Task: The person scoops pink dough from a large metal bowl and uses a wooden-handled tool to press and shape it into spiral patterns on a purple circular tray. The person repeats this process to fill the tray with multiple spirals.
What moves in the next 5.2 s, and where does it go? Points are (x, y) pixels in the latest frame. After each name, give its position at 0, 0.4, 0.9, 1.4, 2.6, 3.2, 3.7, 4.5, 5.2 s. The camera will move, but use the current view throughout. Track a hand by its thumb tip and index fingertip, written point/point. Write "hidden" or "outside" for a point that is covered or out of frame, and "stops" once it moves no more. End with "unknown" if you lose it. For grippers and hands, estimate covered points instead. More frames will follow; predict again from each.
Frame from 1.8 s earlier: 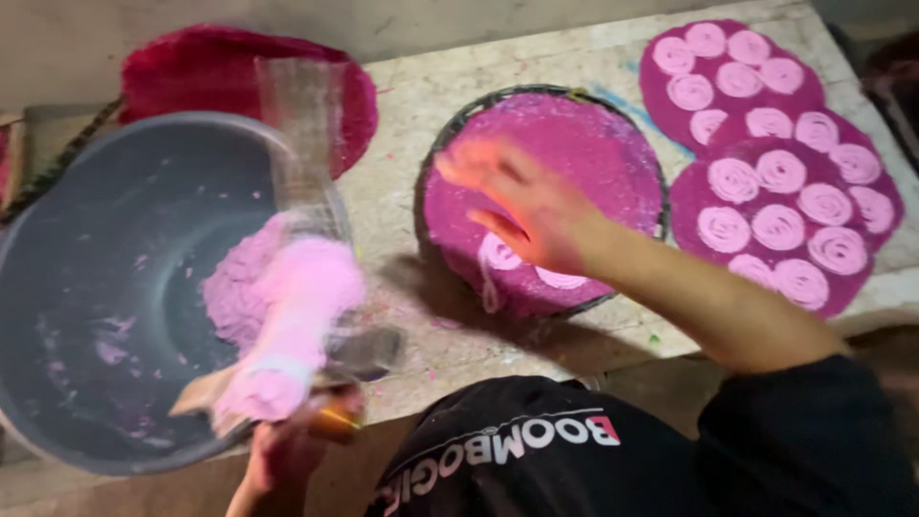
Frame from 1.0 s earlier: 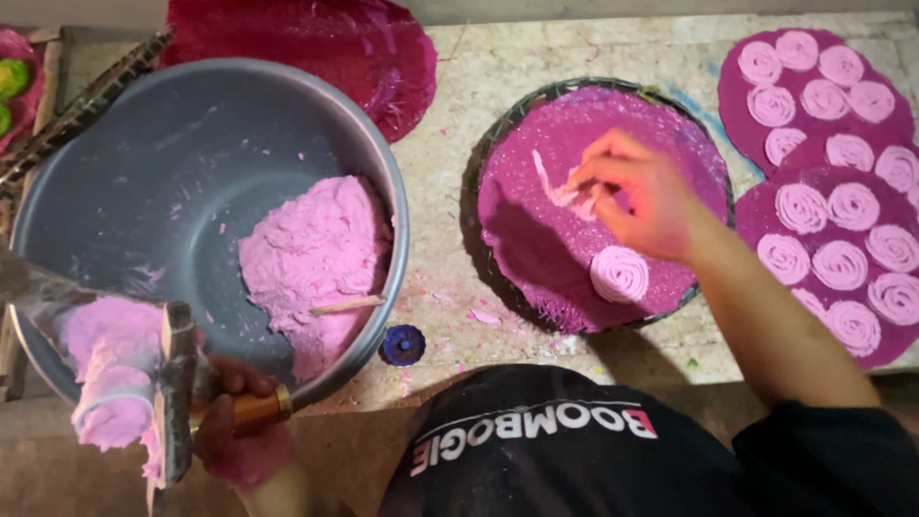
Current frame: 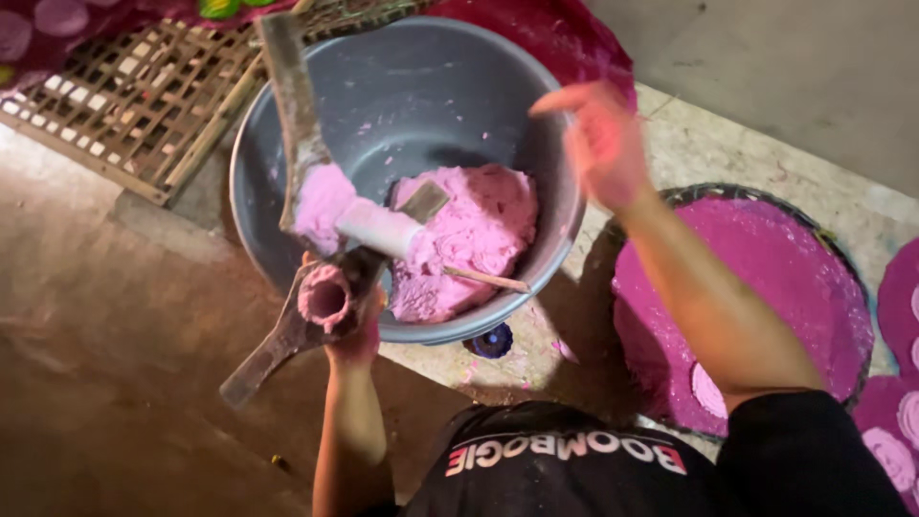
wooden dough press: (333, 244) (285, 231) (286, 254) (265, 244) (309, 254) (338, 302) (328, 267) (312, 256) (319, 242)
thin wooden spatula: (484, 279) (484, 279) (484, 279) (484, 279) (484, 279) (484, 279) (484, 279) (484, 279) (420, 136)
large lump of pink dough: (467, 237) (467, 237) (467, 237) (467, 237) (467, 237) (418, 204) (429, 183) (416, 207) (419, 249)
small piece of pink dough: hidden hidden hidden (601, 153) (424, 181) hidden hidden hidden hidden
left hand: (362, 288)/(340, 273) (340, 268)/(333, 256) (334, 276)/(332, 258) (319, 267)/(329, 260) (370, 281)/(339, 260) (387, 310)/(359, 282) (382, 272)/(352, 246) (372, 280)/(339, 255) (374, 273)/(360, 258)
right hand: (574, 135)/(545, 119) (547, 197)/(552, 191) (527, 191)/(527, 180) (619, 133)/(608, 139) (455, 199)/(446, 191) (419, 296)/(373, 270) (405, 311)/(377, 295) (381, 204)/(356, 159) (464, 153)/(457, 132)

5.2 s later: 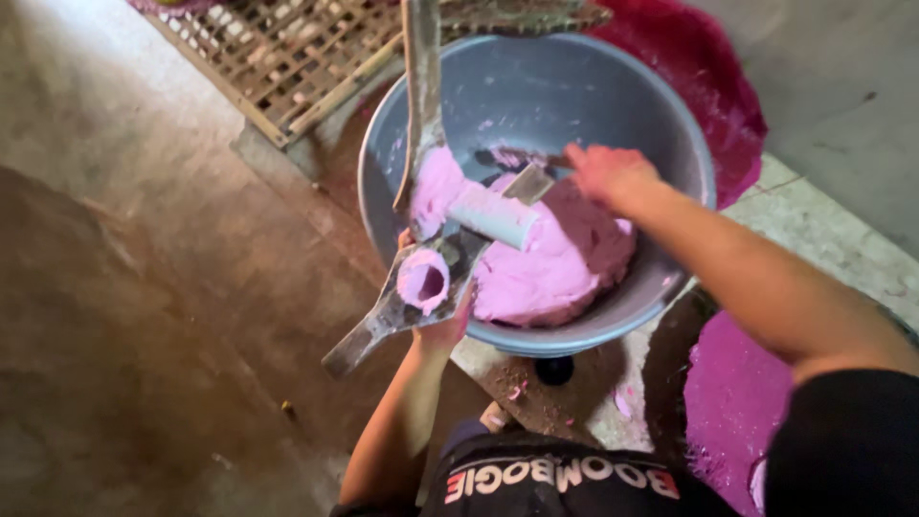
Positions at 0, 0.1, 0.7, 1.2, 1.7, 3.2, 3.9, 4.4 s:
wooden dough press: (434, 230) (433, 230) (440, 222) (533, 258) (491, 233) (468, 156) (631, 244) (712, 454)
thin wooden spatula: (553, 159) (556, 174) (536, 303) (700, 254) (623, 273) (582, 208) (573, 251) (568, 277)
left hand: (471, 276)/(467, 258) (474, 281)/(458, 253) (472, 257)/(428, 218) (542, 280)/(545, 220) (520, 258)/(518, 212) (500, 215)/(416, 121) (561, 309)/(594, 292) (696, 447)/(699, 421)
right hand: (585, 188)/(583, 166) (569, 188)/(567, 177) (593, 316)/(538, 295) (735, 264)/(706, 241) (758, 323)/(709, 295) (607, 256)/(591, 223) (799, 228)/(771, 105) outside

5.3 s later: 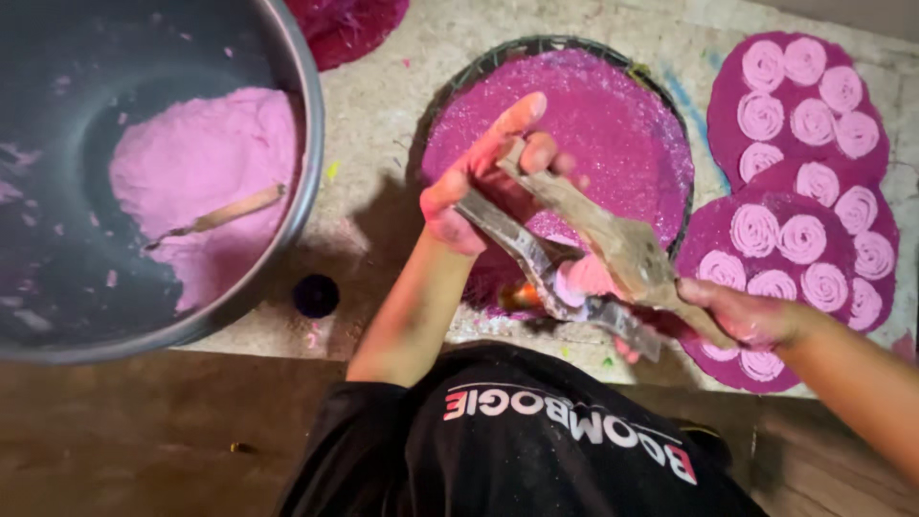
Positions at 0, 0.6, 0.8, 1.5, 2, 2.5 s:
wooden dough press: (596, 258) (534, 199) (532, 186) (523, 190) (542, 161) (567, 206)
left hand: (444, 176)/(536, 107) (402, 111)/(427, 115) (392, 96)/(419, 100) (363, 89)/(403, 99) (386, 62)/(427, 70) (402, 111)/(451, 118)
right hand: (680, 278)/(620, 317) (604, 217)/(583, 269) (606, 217)/(593, 236) (608, 228)/(581, 258) (624, 198)/(596, 226) (653, 233)/(627, 279)

